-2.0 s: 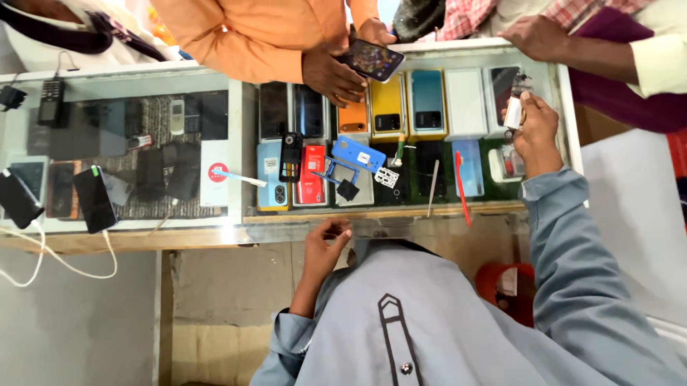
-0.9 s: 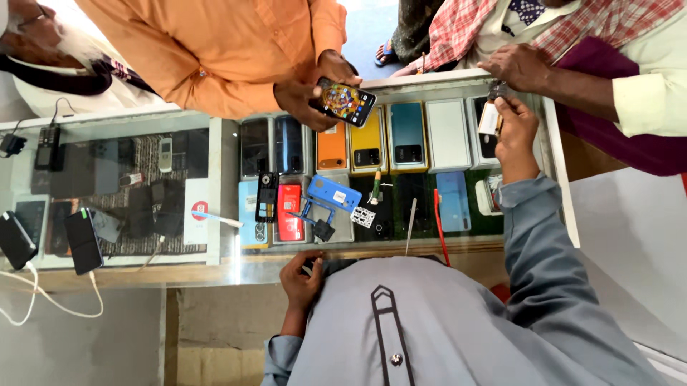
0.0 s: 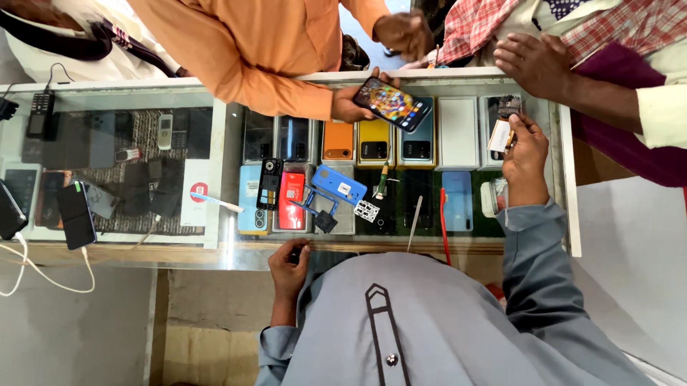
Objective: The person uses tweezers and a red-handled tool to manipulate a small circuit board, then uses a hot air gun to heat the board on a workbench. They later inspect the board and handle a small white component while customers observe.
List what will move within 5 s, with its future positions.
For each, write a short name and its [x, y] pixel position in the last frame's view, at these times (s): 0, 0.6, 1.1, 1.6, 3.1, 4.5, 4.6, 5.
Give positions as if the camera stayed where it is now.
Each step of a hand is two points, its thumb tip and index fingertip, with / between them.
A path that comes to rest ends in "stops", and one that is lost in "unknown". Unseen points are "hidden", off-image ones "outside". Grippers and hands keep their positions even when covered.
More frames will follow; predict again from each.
phone circuit board with attached screen: [503, 123] [505, 122] [512, 125] [537, 106] [519, 146] [480, 156] [470, 158] [402, 182]
left hand: [307, 244]/[306, 242] [305, 243]/[306, 240] [305, 241]/[305, 238] [306, 242]/[306, 239] [309, 242]/[308, 238] [308, 242]/[308, 238] [308, 242]/[308, 237] [330, 231]/[335, 225]
right hand: [513, 117]/[517, 114] [514, 120]/[518, 117] [522, 120]/[526, 117] [542, 105]/[544, 99] [530, 132]/[531, 131] [488, 148]/[491, 142] [477, 150]/[480, 142] [408, 178]/[409, 160]

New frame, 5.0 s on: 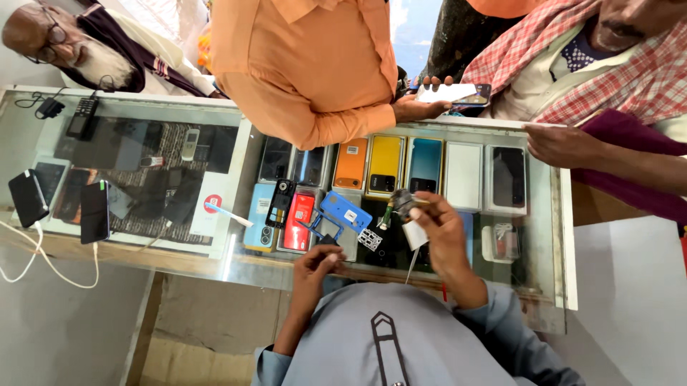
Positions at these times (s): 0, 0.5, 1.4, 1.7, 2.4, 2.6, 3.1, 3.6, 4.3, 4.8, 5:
phone circuit board with attached screen: [408, 217] [343, 230] [309, 217] [313, 221] [345, 221] [340, 222] [315, 226] [321, 220] [325, 235] [313, 243] [313, 245]
left hand: [333, 257]/[339, 251] [341, 244]/[343, 242] [299, 225]/[299, 224] [305, 228]/[304, 227] [328, 234]/[328, 229] [319, 240]/[324, 232] [289, 238]/[300, 228] [298, 239]/[309, 218] [308, 248]/[315, 239] [295, 252]/[299, 242] [295, 252]/[301, 242]
right hand: [414, 213]/[416, 197] [348, 239]/[349, 215] [313, 224]/[319, 210] [317, 228]/[323, 217] [349, 239]/[354, 235] [349, 241]/[355, 234] [329, 242]/[332, 230] [333, 236]/[335, 228] [331, 252]/[335, 248] [326, 249]/[329, 249] [328, 251]/[328, 250]

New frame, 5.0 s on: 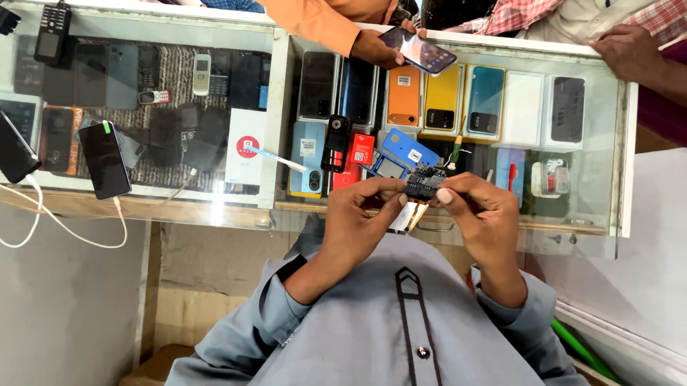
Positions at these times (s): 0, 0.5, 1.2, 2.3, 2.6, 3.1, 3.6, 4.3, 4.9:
phone circuit board with attached screen: [422, 188] [431, 189] [435, 183] [464, 199] [465, 206] [459, 207] [440, 199] [434, 188] [429, 193]
left hand: [403, 197]/[407, 185] [411, 202]/[415, 188] [417, 199]/[419, 177] [435, 206]/[447, 193] [436, 211]/[446, 202] [434, 203]/[445, 198] [423, 197]/[451, 188] [402, 190]/[431, 201] [426, 208]/[454, 202]
right hand: [442, 193]/[438, 192] [459, 198]/[456, 183] [436, 195]/[439, 188] [509, 219]/[457, 163] [497, 219]/[450, 182] [484, 211]/[453, 170] [440, 219]/[479, 130] [419, 181]/[440, 154] [461, 173]/[457, 159]

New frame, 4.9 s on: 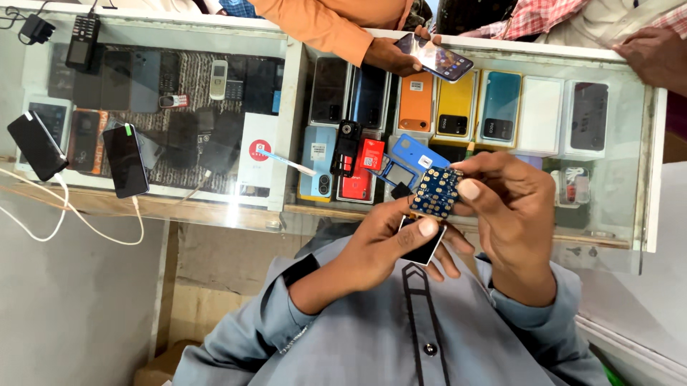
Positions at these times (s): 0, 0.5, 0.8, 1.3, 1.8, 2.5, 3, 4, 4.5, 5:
phone circuit board with attached screen: [434, 202] [444, 223] [442, 226] [443, 222] [440, 216] [401, 189] [340, 195] [369, 186] [362, 179] [331, 189]
left hand: [429, 217]/[460, 211] [424, 231]/[471, 238] [425, 234]/[469, 237] [425, 233]/[461, 241] [413, 218]/[459, 235] [377, 192]/[424, 199] [327, 192]/[364, 195] [374, 192]/[390, 190] [366, 186]/[382, 184] [338, 196]/[356, 191]
right hand: [468, 182]/[464, 167] [483, 207]/[489, 203] [480, 210]/[494, 204] [460, 224]/[460, 202] [461, 212]/[459, 190] [437, 197]/[430, 184] [434, 214]/[440, 201] [453, 206]/[461, 198] [401, 180]/[407, 161] [380, 169]/[376, 139]

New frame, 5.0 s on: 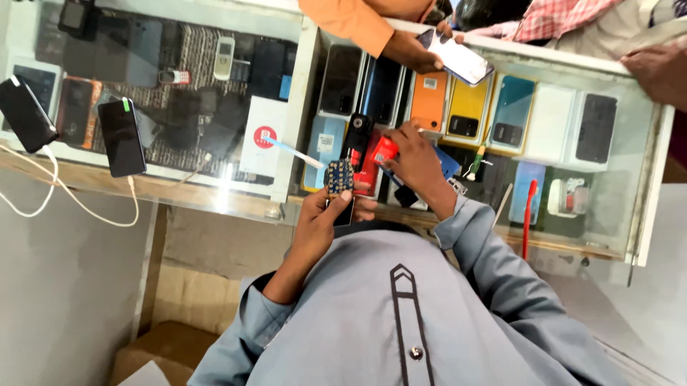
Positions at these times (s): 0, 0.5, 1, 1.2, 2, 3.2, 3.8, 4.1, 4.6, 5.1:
phone circuit board with attached screen: [340, 183] [358, 182] [398, 194] [403, 196] [385, 194] [400, 200] [410, 196] stops
red phone battery: [384, 151] [424, 202] [437, 212] [436, 209] hidden [446, 182] stops
left hand: [347, 191]/[365, 187] [364, 190]/[379, 189] [399, 202]/[411, 206] [405, 205]/[414, 209] [387, 203]/[398, 207] [405, 206]/[400, 213] [399, 199]/[396, 189] [395, 190]/[400, 183] [405, 215]/[410, 178] [409, 210]/[410, 180]
right hand: [386, 164]/[385, 134] [428, 197]/[428, 185] [436, 205]/[442, 191] [432, 204]/[441, 190] [406, 198]/[415, 185] [413, 195]/[410, 187] [417, 196]/[420, 179] [422, 197]/[426, 181] [416, 204]/[423, 180] [413, 206]/[423, 178]

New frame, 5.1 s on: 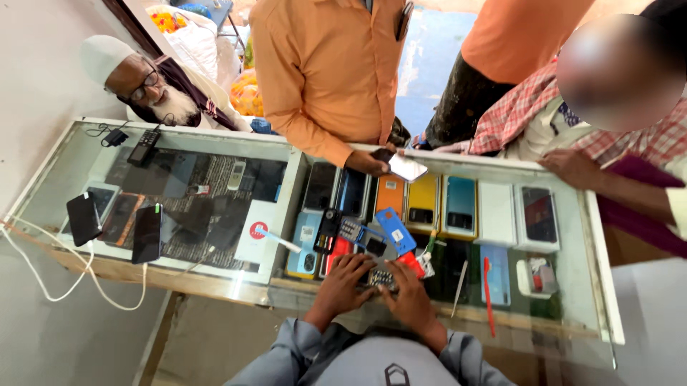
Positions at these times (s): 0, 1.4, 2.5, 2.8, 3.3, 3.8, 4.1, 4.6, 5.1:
right hand: [381, 288]/[386, 261] [379, 291]/[383, 265] [382, 289]/[384, 269] [382, 289]/[384, 279] stops

